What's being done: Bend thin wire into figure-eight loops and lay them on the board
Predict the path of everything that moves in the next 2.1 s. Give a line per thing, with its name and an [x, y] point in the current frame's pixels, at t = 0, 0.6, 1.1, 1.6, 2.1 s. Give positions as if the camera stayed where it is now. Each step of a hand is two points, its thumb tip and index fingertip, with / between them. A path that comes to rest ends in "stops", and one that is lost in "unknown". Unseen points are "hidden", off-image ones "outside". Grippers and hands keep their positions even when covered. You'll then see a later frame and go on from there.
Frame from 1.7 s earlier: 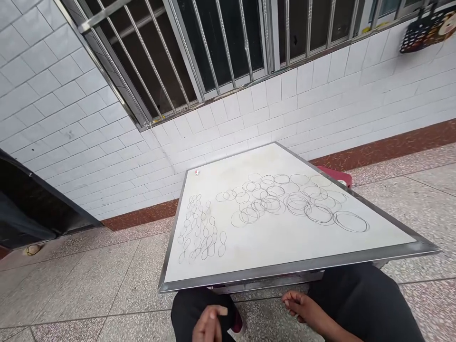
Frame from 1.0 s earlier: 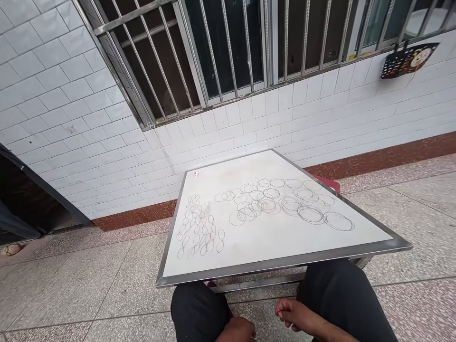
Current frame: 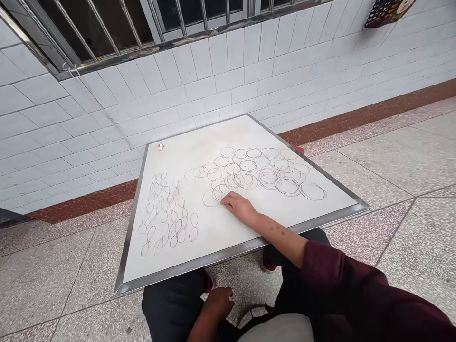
thin wire loop: hidden [217, 192] [224, 215] [217, 210] [213, 212]
left hand: [236, 306]/[233, 297] [232, 305]/[235, 294] [194, 248]/[199, 243] [231, 224]/[209, 209] [220, 220]/[212, 202]
right hand: [226, 205]/[221, 206] [222, 196]/[220, 199] [234, 211]/[233, 212] [226, 197]/[225, 198] [233, 196]/[230, 195]

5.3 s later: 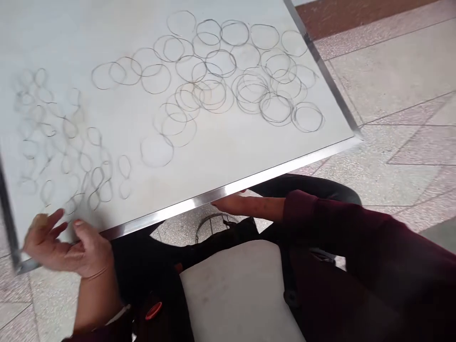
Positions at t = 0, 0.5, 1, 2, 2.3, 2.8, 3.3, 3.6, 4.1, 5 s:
thin wire loop: hidden [189, 238] [150, 265] [181, 320] [192, 322] [201, 324] [210, 317] [200, 311] [187, 297] [169, 305]
left hand: [85, 225]/[47, 220] [139, 261]/[137, 251] [106, 278]/[127, 245] [154, 308]/[164, 280] [163, 308]/[174, 283] [171, 314]/[174, 266] [186, 326]/[180, 264] [174, 331]/[160, 261] [168, 325]/[148, 264] [144, 328]/[125, 268]
right hand: [213, 191]/[214, 188] [201, 232]/[205, 230] [172, 252]/[175, 247] [181, 293]/[169, 292] [187, 297]/[176, 301] [188, 294]/[186, 302] [185, 311]/[177, 302] [188, 287]/[182, 288] [187, 281]/[188, 272] [206, 331]/[177, 297]

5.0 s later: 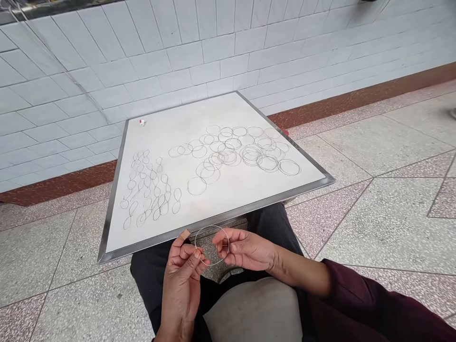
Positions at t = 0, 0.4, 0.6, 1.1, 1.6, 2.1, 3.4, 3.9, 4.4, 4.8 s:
left hand: [200, 251]/[188, 232] [198, 250]/[184, 233] [196, 250]/[183, 233] [198, 249]/[184, 234] [205, 248]/[190, 234] [218, 251]/[207, 235] [210, 248]/[196, 227] [213, 248]/[194, 230] stops
right hand: [231, 249]/[215, 242] [227, 241]/[221, 245] [227, 239]/[224, 247] [221, 246]/[215, 244] [207, 253]/[199, 246] [216, 254]/[210, 250] [208, 248]/[214, 246] [208, 247]/[216, 245] [207, 237]/[210, 245] [207, 251]/[205, 245]

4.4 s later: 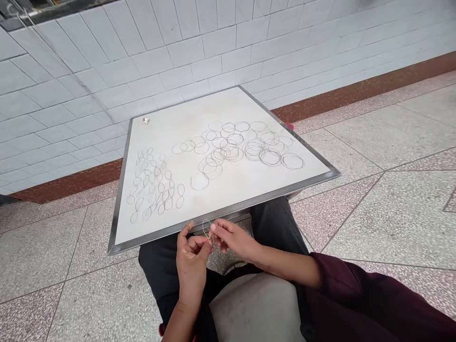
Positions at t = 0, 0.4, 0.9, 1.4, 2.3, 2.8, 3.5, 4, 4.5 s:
thin wire loop: [209, 238] [211, 241] [213, 239] [212, 238] [205, 230] [203, 232] [210, 231] stops
right hand: [209, 228]/[212, 237] [208, 242]/[207, 236] [210, 234]/[212, 234] [208, 235]/[211, 234] [202, 230]/[205, 227] [200, 232]/[203, 230] [205, 225]/[207, 223] stops

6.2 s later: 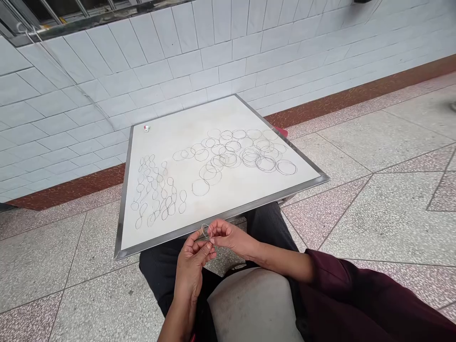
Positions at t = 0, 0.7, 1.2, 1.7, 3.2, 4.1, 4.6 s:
left hand: [212, 242]/[206, 230] [215, 251]/[207, 235] [211, 249]/[204, 230] [214, 252]/[205, 232] [213, 245]/[204, 230] [204, 242]/[201, 229] [207, 242]/[201, 230]
right hand: [209, 241]/[211, 235] [210, 249]/[212, 243] [210, 248]/[213, 241] [209, 252]/[211, 244] [210, 243]/[211, 233] [209, 240]/[211, 237] [209, 239]/[211, 238]

